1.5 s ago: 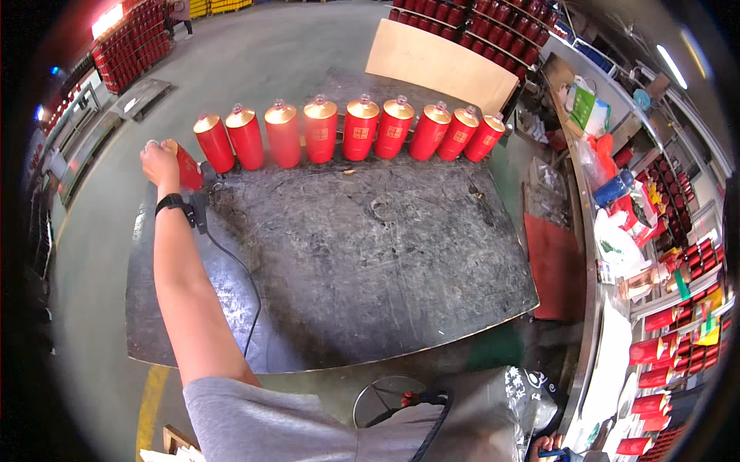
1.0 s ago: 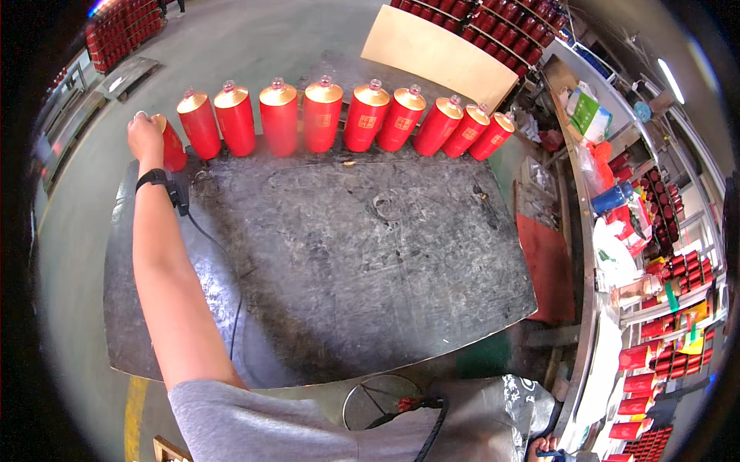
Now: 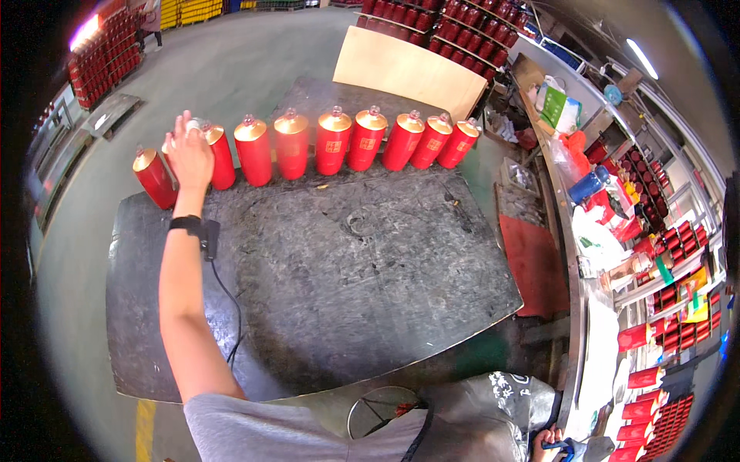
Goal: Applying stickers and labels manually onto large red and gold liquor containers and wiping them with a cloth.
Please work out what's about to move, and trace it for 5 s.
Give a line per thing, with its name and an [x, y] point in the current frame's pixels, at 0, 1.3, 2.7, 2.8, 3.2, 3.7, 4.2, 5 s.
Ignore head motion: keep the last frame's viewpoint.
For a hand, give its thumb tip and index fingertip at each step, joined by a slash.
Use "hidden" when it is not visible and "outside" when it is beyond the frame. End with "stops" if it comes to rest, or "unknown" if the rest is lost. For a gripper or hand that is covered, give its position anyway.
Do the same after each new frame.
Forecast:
red bottle with gold top: [636, 337] [636, 337] [620, 329] [620, 329] [624, 322] [628, 368] [606, 431] [585, 460]
small blue squeegee: [557, 446] outside hidden hidden hidden hidden hidden hidden
left hand: [199, 134]/[194, 126] [446, 165]/[442, 143] [645, 322]/[643, 315] [645, 322]/[643, 316] [648, 308]/[647, 303] [676, 329]/[671, 344] [643, 407]/[629, 418] [601, 461]/[595, 443]
right hand: [559, 404]/[549, 395] [567, 437]/[559, 430] outside outside outside [595, 439]/[613, 429] [583, 455]/[606, 449] outside

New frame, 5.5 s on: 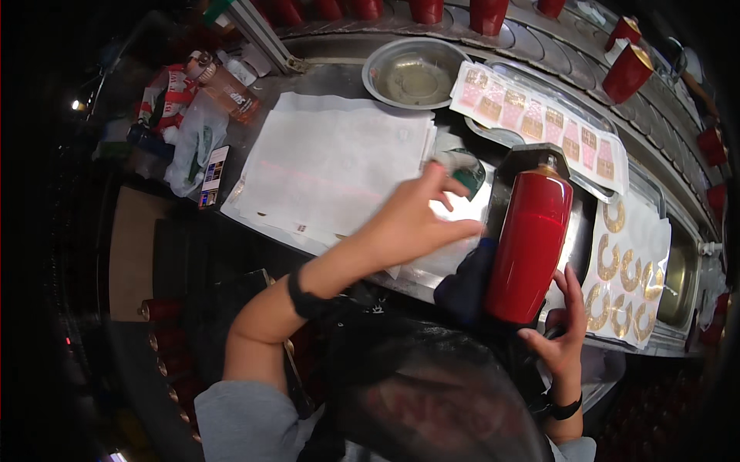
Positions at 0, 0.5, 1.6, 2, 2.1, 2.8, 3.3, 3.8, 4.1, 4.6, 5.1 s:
white cover paper sheet: [333, 167] [330, 169] [338, 166] [338, 168] [340, 167] [337, 149] [299, 133] [301, 136] [292, 114] [323, 54] [624, 202]
left hand: [470, 225]/[453, 165] [386, 246]/[390, 214] [389, 232]/[394, 201] [397, 235]/[387, 211] [396, 234]/[389, 208] [310, 171]/[319, 147] [228, 124]/[221, 112] [306, 181]/[292, 157] [258, 140]/[259, 126] [258, 85]/[280, 42] [522, 277]/[570, 246]
right hand: [524, 328]/[570, 264] [555, 307]/[586, 261] [556, 303]/[583, 261] [555, 301]/[581, 261] [555, 300]/[582, 260] [558, 298]/[584, 259] [562, 297]/[587, 261] [568, 290]/[591, 256] [568, 296]/[591, 261] [567, 280]/[574, 226] [610, 244]/[581, 199]

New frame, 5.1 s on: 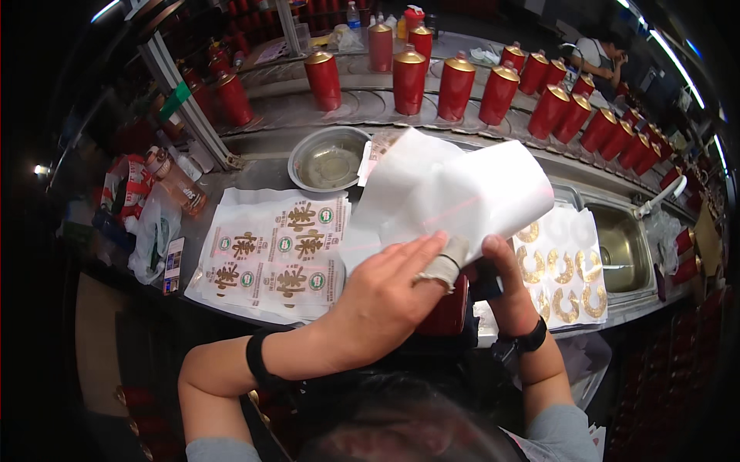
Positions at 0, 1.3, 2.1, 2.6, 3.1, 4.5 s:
red bottle with gold top: [446, 303] [446, 303] [446, 303] [446, 303] [443, 269] [440, 277]
white cover paper sheet: [451, 196] [605, 321] hidden hidden hidden hidden
gold character decal with green seal: hidden [358, 160] [423, 255] [458, 266] [447, 263] [442, 272]
small blue squeegee: [484, 281] [607, 381] [603, 353] hidden hidden hidden
left hand: [422, 284]/[446, 248] [340, 134]/[334, 103] [394, 241]/[403, 186] [448, 240]/[444, 203] [430, 222]/[437, 179] [428, 317]/[413, 248]
right hand: [487, 237]/[464, 219] [628, 360]/[625, 347] [622, 331]/[624, 325] [502, 300]/[510, 264] [452, 323]/[456, 277] [454, 314]/[458, 266]

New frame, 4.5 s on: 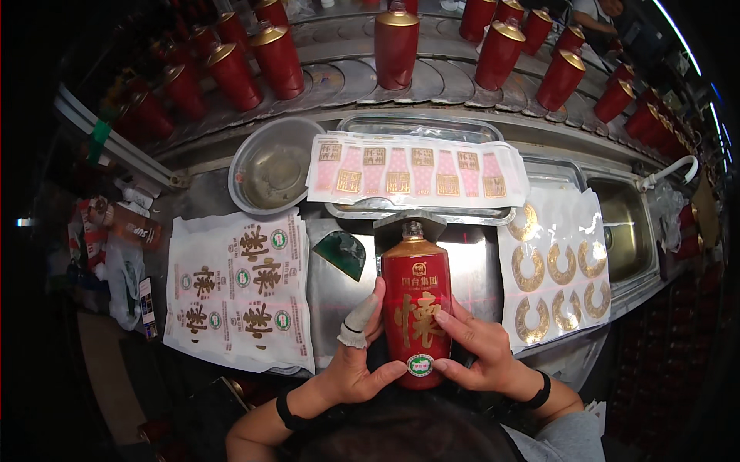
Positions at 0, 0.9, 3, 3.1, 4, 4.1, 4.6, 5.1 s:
left hand: [405, 368]/[377, 294] [408, 375]/[396, 321] [387, 346]/[362, 277] [391, 349]/[368, 283] [409, 357]/[402, 302] [408, 358]/[401, 303] [394, 363]/[365, 291] [405, 364]/[366, 291]
right hand: [436, 361]/[437, 312] [430, 360]/[430, 301] [448, 348]/[450, 283] [444, 351]/[445, 286] [437, 356]/[437, 282] [437, 355]/[438, 280] [456, 340]/[460, 292] [440, 354]/[452, 299]

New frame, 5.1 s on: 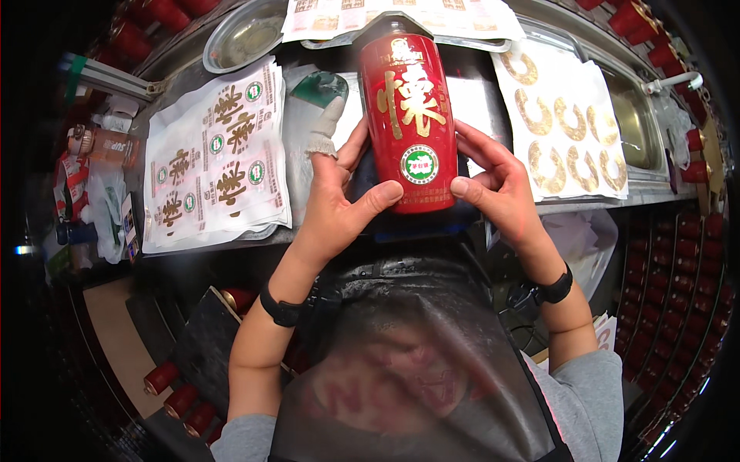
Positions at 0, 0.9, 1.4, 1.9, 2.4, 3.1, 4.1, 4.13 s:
small blue squeegee: hidden hidden hidden hidden [494, 168] [474, 147] hidden hidden
right hand: [448, 183]/[455, 120] [461, 179]/[459, 121] [452, 181]/[456, 121] [460, 176]/[458, 121] [460, 101]/[463, 81] [424, 76]/[446, 64] [467, 186]/[460, 155] [466, 187]/[460, 154]

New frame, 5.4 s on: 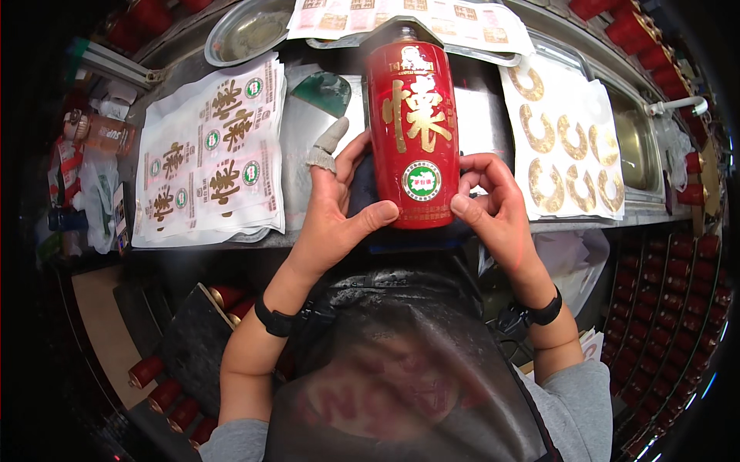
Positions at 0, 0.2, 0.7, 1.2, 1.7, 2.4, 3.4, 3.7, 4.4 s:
small blue squeegee: hidden hidden hidden hidden hidden [505, 142] outside [464, 106] [443, 33]
left hand: [401, 206]/[343, 121] [399, 206]/[341, 121] [376, 183]/[342, 120] [378, 182]/[346, 120] [392, 199]/[347, 124] [429, 231]/[354, 131] [434, 229]/[360, 128] [434, 234]/[361, 132] [432, 229]/[357, 128]
right hand: [451, 197]/[459, 161] [450, 197]/[459, 160] [468, 193]/[461, 161] [464, 196]/[458, 164] [454, 195]/[458, 161] [502, 150]/[518, 106] [407, 3]/outside [454, 86]/[466, 62] [428, 51]/[419, 31]

